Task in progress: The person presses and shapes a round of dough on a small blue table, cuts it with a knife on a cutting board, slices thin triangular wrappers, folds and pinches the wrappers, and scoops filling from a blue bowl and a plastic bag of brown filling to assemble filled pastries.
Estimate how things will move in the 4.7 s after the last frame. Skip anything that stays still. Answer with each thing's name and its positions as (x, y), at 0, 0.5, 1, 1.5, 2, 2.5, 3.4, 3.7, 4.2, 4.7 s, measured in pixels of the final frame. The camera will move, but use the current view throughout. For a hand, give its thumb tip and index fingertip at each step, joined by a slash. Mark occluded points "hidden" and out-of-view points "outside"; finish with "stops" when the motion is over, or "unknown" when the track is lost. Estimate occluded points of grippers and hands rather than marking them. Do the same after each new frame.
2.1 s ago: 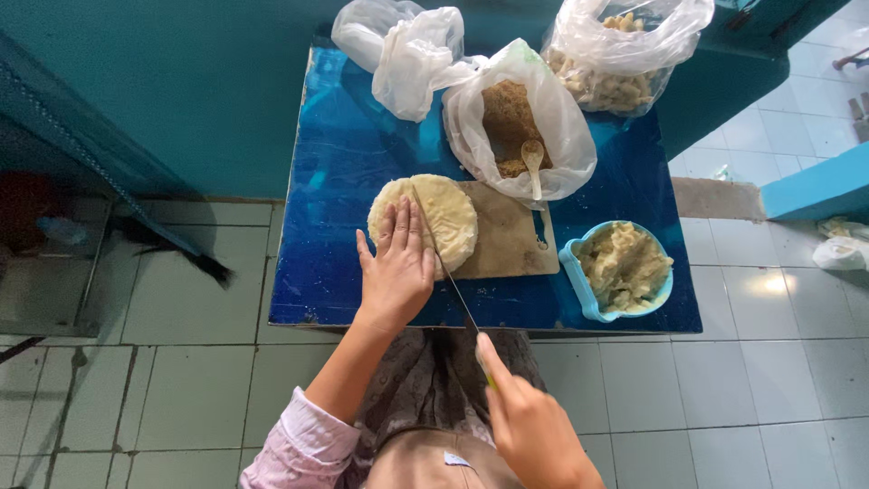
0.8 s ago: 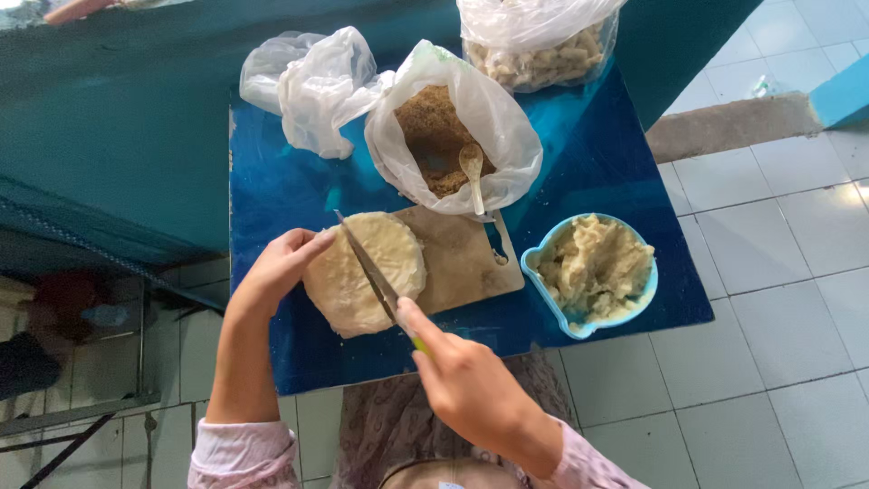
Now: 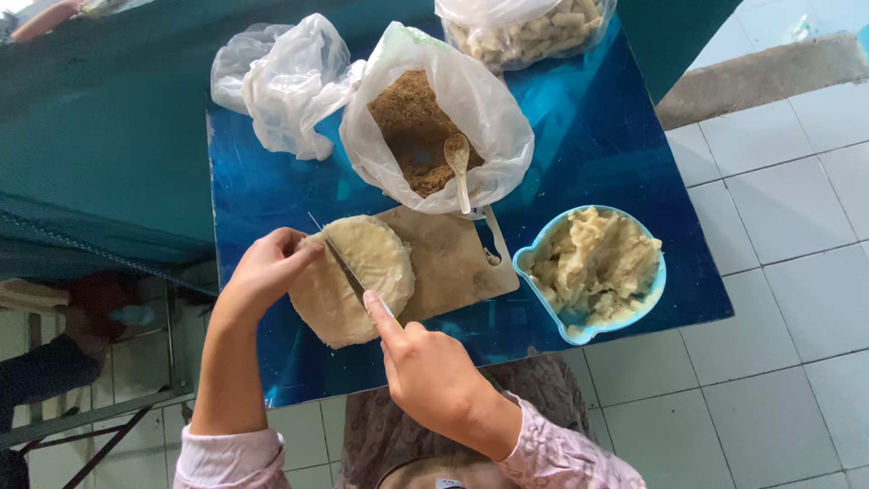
green-handled kitchen knife: (364, 292) (362, 280) (367, 282) (342, 255) (356, 262) (348, 261) (504, 287) (507, 286) (491, 291) (501, 288)
stack of pale dough wrappers: (352, 278) (361, 276) (365, 271) (351, 269) (348, 277) (368, 242) (388, 252) (389, 259) (387, 260) (394, 258)
half-round stack of dough wrappers: hidden hidden hidden hidden hidden (319, 312) (278, 339) stops
left hand: (320, 247)/(311, 246) (333, 238)/(326, 240) (340, 236)/(335, 240) (332, 230)/(328, 232) (321, 241)/(319, 234) (290, 284)/(290, 271) (369, 237)/(367, 202) (362, 252)/(361, 226) (366, 249)/(371, 219) (367, 250)/(369, 209)
right hand: (390, 352)/(379, 293) (390, 338)/(367, 271) (402, 345)/(381, 283) (378, 319)/(356, 254) (387, 302)/(367, 250) (375, 309)/(355, 256) (528, 360)/(527, 289) (527, 354)/(525, 287) (512, 351)/(508, 287) (519, 348)/(516, 285)

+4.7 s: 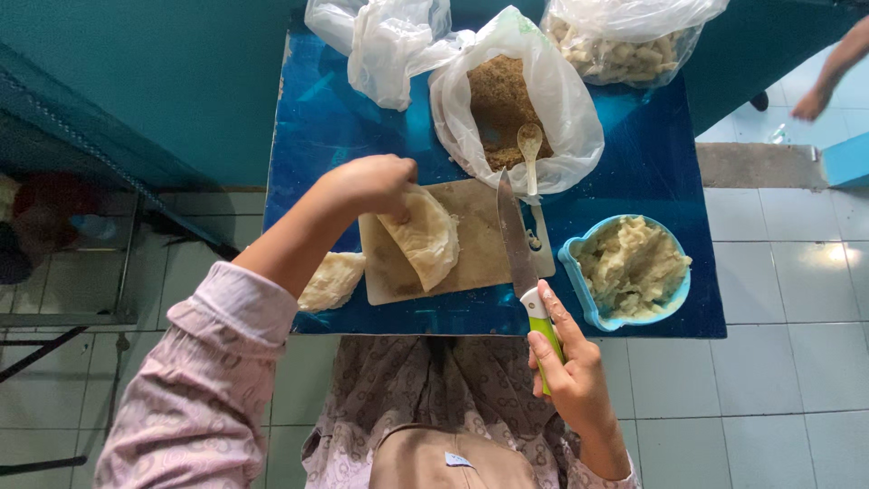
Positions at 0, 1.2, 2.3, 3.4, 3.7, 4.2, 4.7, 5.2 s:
green-handled kitchen knife: (528, 285) (541, 287) (493, 304) (437, 277) (418, 243) (427, 252) (443, 281) (423, 252)
left hand: (398, 223)/(406, 186) (410, 245)/(411, 223) (404, 244)/(379, 225) (431, 270)/(408, 223) (431, 263)/(409, 222) (426, 258)/(406, 214) stops
right hand: (533, 341)/(542, 285) (542, 339)/(553, 284) (490, 329)/(500, 276) (461, 346)/(456, 290) (447, 299)/(440, 247) (454, 306)/(446, 252) (459, 319)/(453, 270) (445, 301)/(438, 250)

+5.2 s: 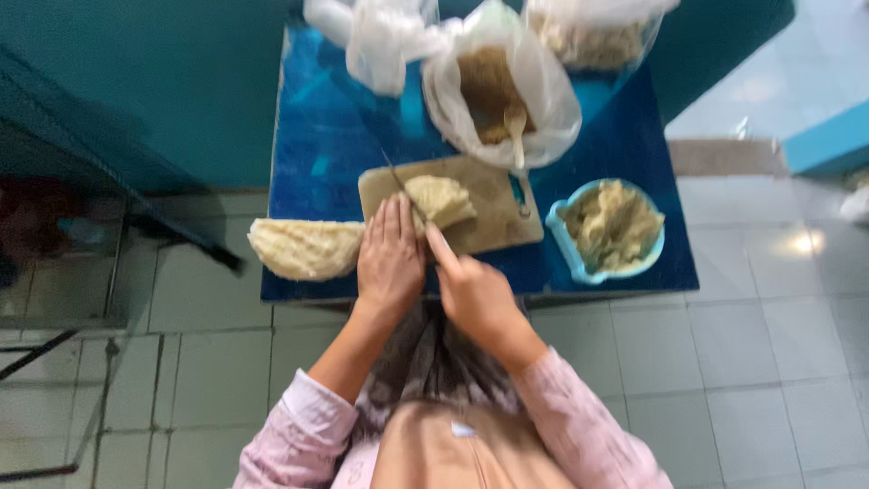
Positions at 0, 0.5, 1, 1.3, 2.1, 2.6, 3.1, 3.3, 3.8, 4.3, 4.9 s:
green-handled kitchen knife: (422, 220) (433, 233) (459, 276) (462, 290) (628, 147) (612, 130) stops
stack of pale dough wrappers: (434, 201) (434, 201) (422, 212) (420, 200) (450, 203) (473, 208) (309, 140) (279, 143) (193, 102) (164, 58) (302, 133)
white translucent plastic bag: (375, 33) (375, 33) (375, 33) (375, 33) (375, 33) (375, 33) (346, 58) (333, 103) (331, 79) (271, 152) (318, 108)
left hand: (420, 235)/(400, 198) (416, 229)/(402, 199) (408, 240)/(395, 209) (393, 234)/(391, 197) (448, 248)/(453, 204) (461, 250)/(465, 213) (344, 197)/(344, 125) (320, 172)/(331, 152) (258, 146)/(251, 107) (207, 85)/(237, 63) (322, 134)/(325, 121)
right hand: (441, 275)/(433, 227) (454, 291)/(446, 242) (475, 335)/(467, 285) (489, 347)/(482, 295) (642, 187)/(648, 147) (592, 100)/(587, 56) (396, 107)/(368, 81) (373, 165)/(347, 131) (397, 39)/(386, 28) (333, 103)/(323, 97) (377, 56)/(345, 54)

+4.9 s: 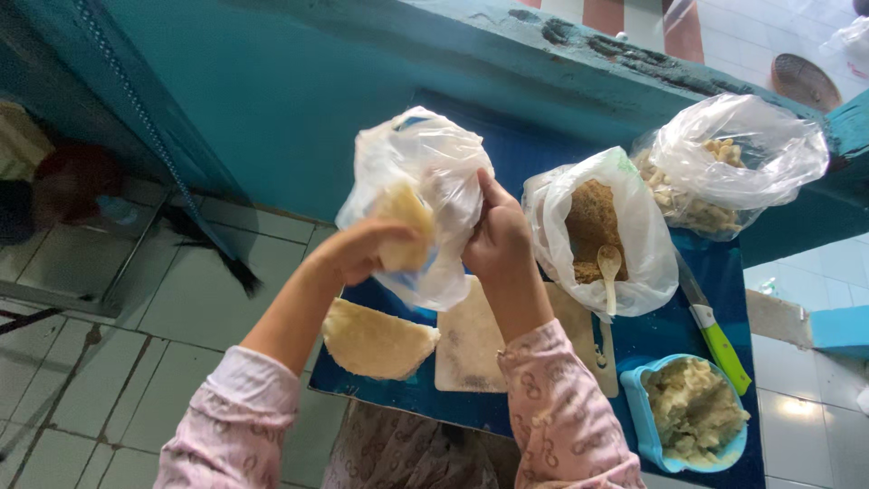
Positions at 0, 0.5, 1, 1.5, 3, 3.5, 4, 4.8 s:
green-handled kitchen knife: (702, 312) (702, 312) (702, 312) (702, 312) (702, 312) (688, 311) (766, 351) (493, 366)
stack of pale dough wrappers: (403, 228) (372, 169) (398, 179) hidden (447, 217) stops
half-round stack of dough wrappers: (379, 341) (379, 341) (379, 341) (379, 341) (435, 373) (485, 341) (477, 343) (487, 338)
white translucent plastic bag: (418, 201) (423, 190) (429, 216) (462, 179) (471, 208) stops
left hand: (414, 227)/(415, 209) (405, 189)/(400, 162) (407, 155)/(417, 156) (459, 175)/(444, 155) (406, 354)/(409, 334) (455, 324)/(448, 310) (437, 330)/(432, 300) (386, 317)/(383, 303)
right hand: (487, 171)/(457, 159) (513, 231)/(523, 184) (494, 180)/(469, 180) (525, 145)/(546, 113) (451, 353)/(448, 326) (675, 335)/(695, 310) (741, 376)/(782, 361) (496, 429)/(498, 367)

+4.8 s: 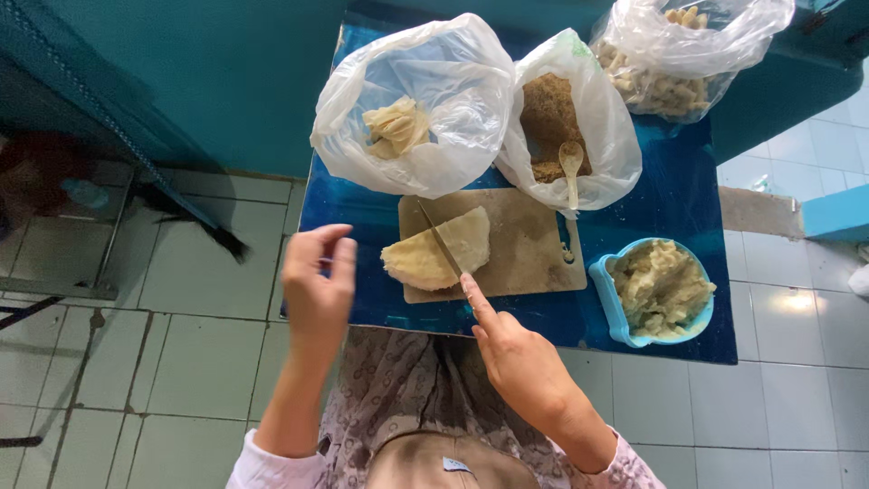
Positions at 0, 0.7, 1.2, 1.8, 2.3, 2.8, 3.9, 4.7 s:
green-handled kitchen knife: (462, 274) (448, 257) (451, 269) (456, 277) (447, 264) (461, 298) (688, 192) (688, 192)
half-round stack of dough wrappers: (437, 251) (437, 251) (437, 251) (437, 251) (437, 251) (437, 251) (437, 251) (460, 242)
white translucent plastic bag: (413, 106) (413, 106) (413, 106) (413, 106) (413, 106) (413, 106) (408, 110) (428, 39)
left hand: (348, 242)/(344, 229) (442, 270)/(420, 234) (439, 272)/(417, 235) (438, 273)/(419, 236) (437, 272)/(418, 234) (409, 269)/(406, 230) (411, 96)/(377, 35) (401, 149)/(392, 123)
right hand: (476, 335)/(470, 277) (460, 305)/(452, 245) (470, 331)/(458, 269) (470, 337)/(462, 276) (454, 308)/(449, 254) (462, 340)/(454, 284) (686, 203)/(696, 177) (464, 241)/(458, 220)

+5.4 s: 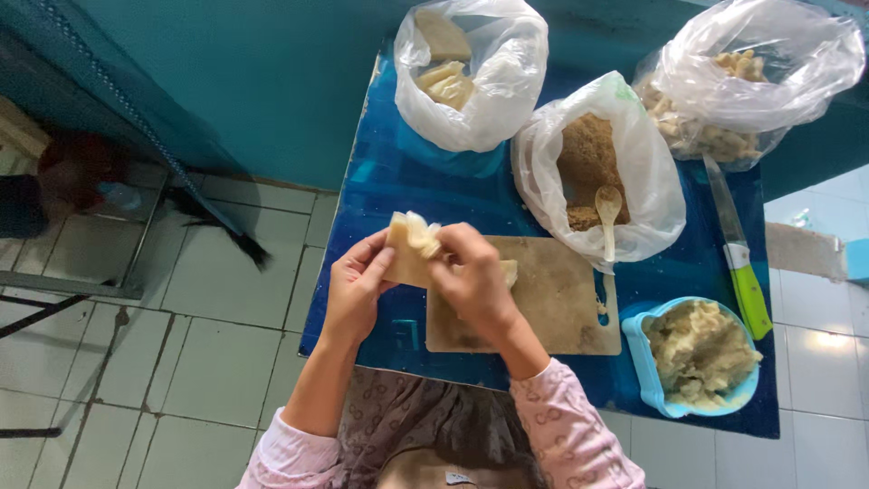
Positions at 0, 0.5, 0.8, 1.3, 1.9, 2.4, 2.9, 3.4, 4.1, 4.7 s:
half-round stack of dough wrappers: (414, 250) (372, 239) (386, 245) (425, 218) stops
thin triangular wrappers: (504, 273) (470, 284) (481, 242) (439, 248) (462, 293) (464, 314) (505, 289) (476, 318) (485, 330) (487, 314)
single triangular wrapper: hidden hidden hidden hidden hidden hidden hidden hidden (468, 327) (387, 283)
left hand: (388, 249)/(398, 228) (358, 243)/(355, 222) (368, 242)/(369, 228) (430, 302)/(432, 264) (450, 311)/(452, 302) (439, 314)/(444, 302) (428, 240)/(440, 229) (463, 317)/(467, 310) (450, 322)/(453, 321) (374, 276)/(366, 253)
right hand: (433, 261)/(436, 240) (458, 301)/(470, 263) (484, 258)/(487, 254) (439, 264)/(440, 251) (476, 331)/(474, 318) (501, 313)/(496, 311) (518, 322)/(521, 318) (492, 346)/(494, 335) (514, 325)/(507, 323) (489, 335)/(493, 322)

